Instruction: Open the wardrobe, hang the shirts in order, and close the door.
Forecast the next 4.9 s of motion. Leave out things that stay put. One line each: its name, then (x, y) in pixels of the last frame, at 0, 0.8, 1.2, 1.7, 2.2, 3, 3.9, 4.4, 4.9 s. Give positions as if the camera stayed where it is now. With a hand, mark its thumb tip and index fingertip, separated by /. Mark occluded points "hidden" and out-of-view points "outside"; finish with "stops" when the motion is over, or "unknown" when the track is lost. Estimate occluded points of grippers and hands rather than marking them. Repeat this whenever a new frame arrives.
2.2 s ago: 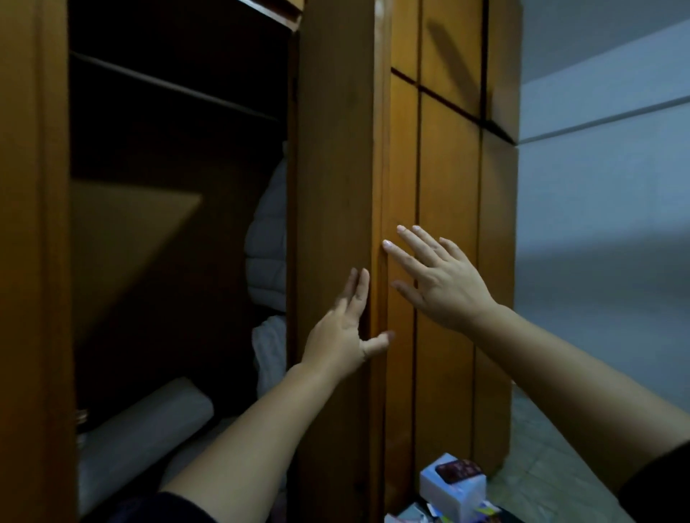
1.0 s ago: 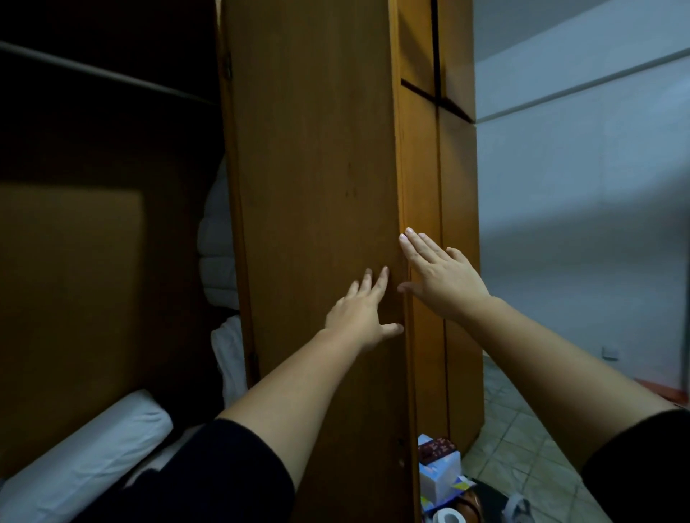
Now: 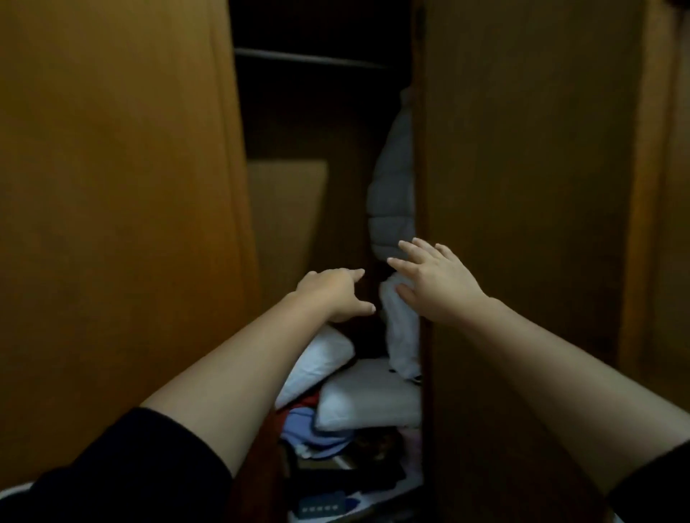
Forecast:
left hand: (377, 303)/(363, 263) outside unknown
right hand: (392, 281)/(385, 252) outside unknown

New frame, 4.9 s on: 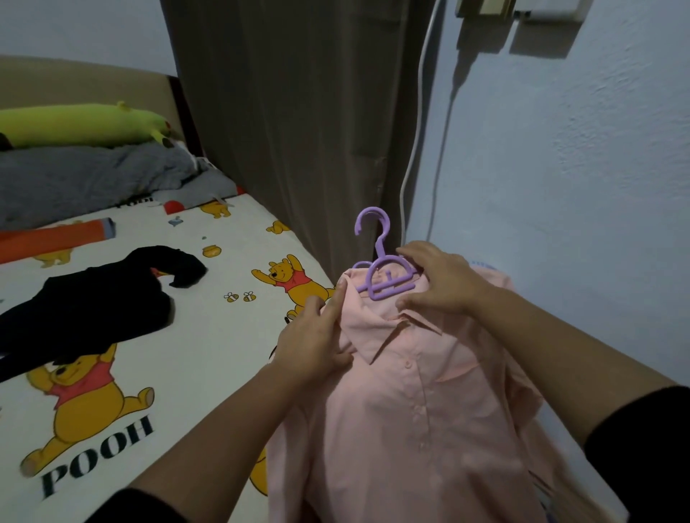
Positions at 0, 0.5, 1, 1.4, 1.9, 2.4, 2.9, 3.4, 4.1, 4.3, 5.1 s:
pink shirt on a purple hanger: (404, 404) (398, 403) (418, 370) (503, 354) outside outside hidden hidden hidden hidden hidden
light blue striped shirt on a purple hanger: (485, 266) (491, 274) (482, 308) (474, 342) (461, 394) outside hidden hidden hidden hidden hidden
left hand: (360, 348)/(338, 273) (367, 353)/(345, 273) (421, 312)/(409, 210) (570, 282)/(615, 137) outside unknown
right hand: (393, 304)/(396, 248) (418, 334)/(413, 253) (499, 316)/(505, 210) outside unknown

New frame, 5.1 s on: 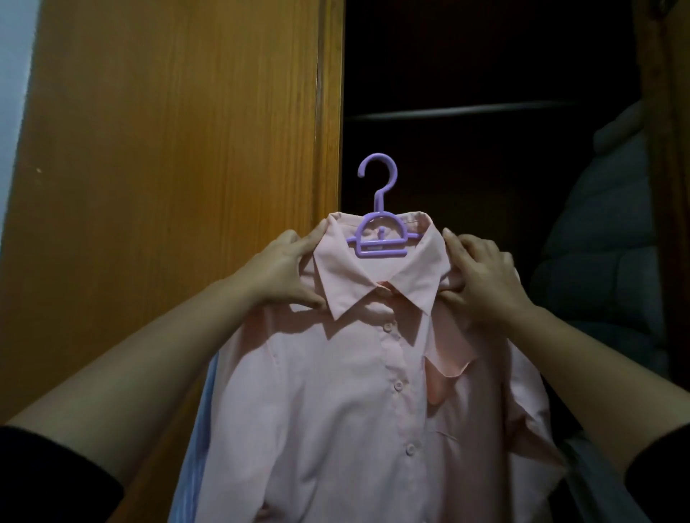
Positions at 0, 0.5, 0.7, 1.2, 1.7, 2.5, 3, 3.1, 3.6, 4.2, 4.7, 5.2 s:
pink shirt on a purple hanger: (383, 383) (410, 382) (415, 381) (396, 363) (385, 358) (396, 361) (404, 359) (403, 362) (395, 357) (380, 356) (395, 364) (415, 359)
light blue striped shirt on a purple hanger: (192, 458) (221, 459) (226, 457) (217, 431) (216, 414) (228, 416) (236, 423) (235, 422) (232, 420) (229, 414) (258, 288) (257, 307)
left hand: (330, 299)/(327, 214) (364, 294)/(343, 210) (366, 289)/(345, 207) (360, 266)/(351, 211) (355, 247)/(356, 238) (362, 233)/(360, 230) (360, 235)/(360, 225) (364, 229)/(361, 218) (347, 212)/(337, 237) (334, 213)/(335, 234) (303, 190)/(318, 218) (329, 236)/(314, 202)
right hand: (432, 285)/(448, 224) (461, 281)/(478, 218) (465, 283)/(479, 220) (452, 273)/(465, 210) (436, 284)/(455, 221) (449, 289)/(467, 223) (460, 277)/(470, 227) (460, 280)/(472, 227) (449, 279)/(459, 220) (438, 279)/(446, 224) (449, 296)/(462, 242) (474, 286)/(490, 234)

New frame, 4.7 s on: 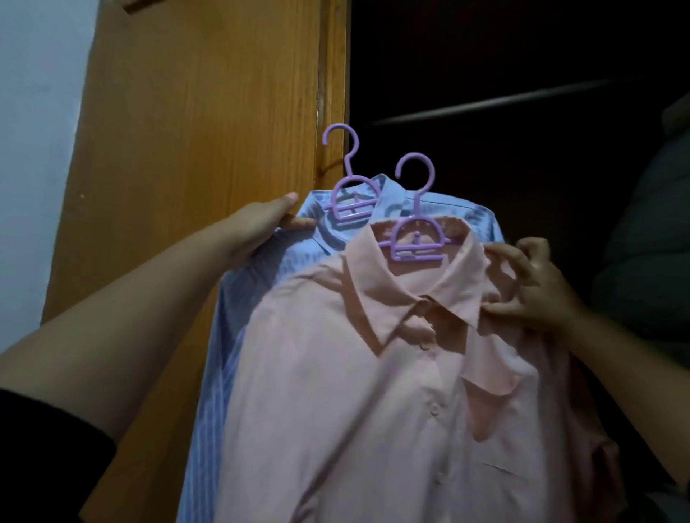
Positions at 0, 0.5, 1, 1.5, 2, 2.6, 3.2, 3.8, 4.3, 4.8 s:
pink shirt on a purple hanger: (410, 388) (436, 383) (461, 385) (466, 377) (535, 388) (612, 384) (600, 332) (575, 303) (536, 247) (535, 227)
light blue striped shirt on a purple hanger: (253, 302) (251, 322) (259, 333) (255, 328) (289, 338) (324, 341) (348, 320) (358, 305) (376, 264) (376, 246)
left hand: (298, 197)/(318, 226) (324, 245)/(315, 210) (310, 275)/(307, 213) (317, 271)/(304, 194) (321, 278)/(312, 191) (332, 267)/(306, 185) (342, 243)/(312, 160) (348, 242)/(318, 160) (357, 223)/(331, 143) (356, 220)/(322, 156)
right hand: (473, 310)/(486, 247) (506, 298)/(521, 236) (523, 296)/(534, 231) (529, 294)/(539, 225) (623, 282)/(634, 196) (689, 237)/outside (644, 188)/(681, 111) (591, 183)/(622, 124) (543, 146)/(561, 121) (534, 128)/(545, 112)

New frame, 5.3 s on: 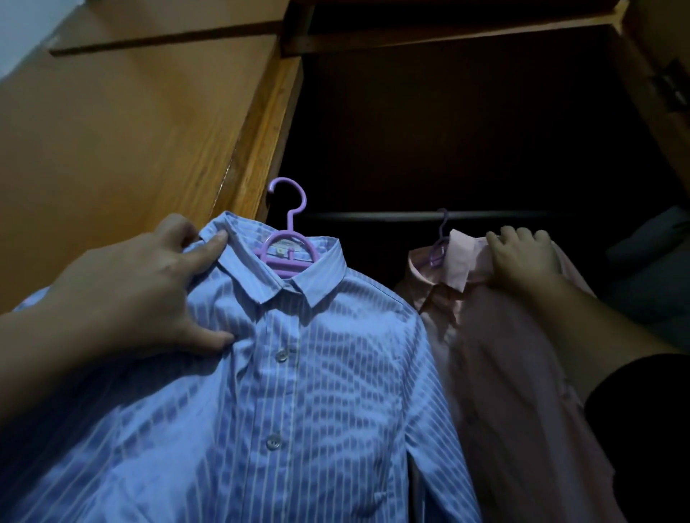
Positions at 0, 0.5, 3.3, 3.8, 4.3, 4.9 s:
pink shirt on a purple hanger: (507, 383) (541, 274) stops
light blue striped shirt on a purple hanger: (275, 394) (244, 503) (385, 366) (379, 372) (397, 388) outside
right hand: (490, 266)/(494, 233) (424, 309)/(431, 264) (438, 263)/(458, 231) (432, 270)/(449, 240) (438, 272)/(447, 243) (379, 361)/(402, 326)

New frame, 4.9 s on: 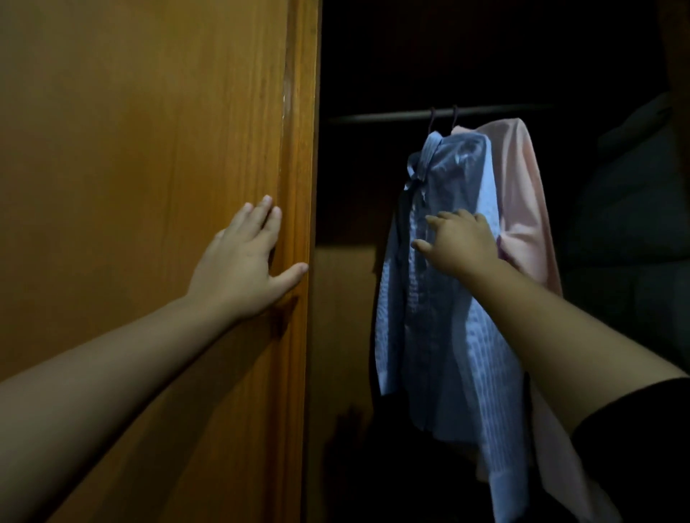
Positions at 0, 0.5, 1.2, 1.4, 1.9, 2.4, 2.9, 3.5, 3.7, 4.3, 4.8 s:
left hand: (308, 260)/(278, 199) (223, 370)/(203, 316) unknown
right hand: (414, 237)/(429, 212) (283, 351)/(296, 303) outside unknown

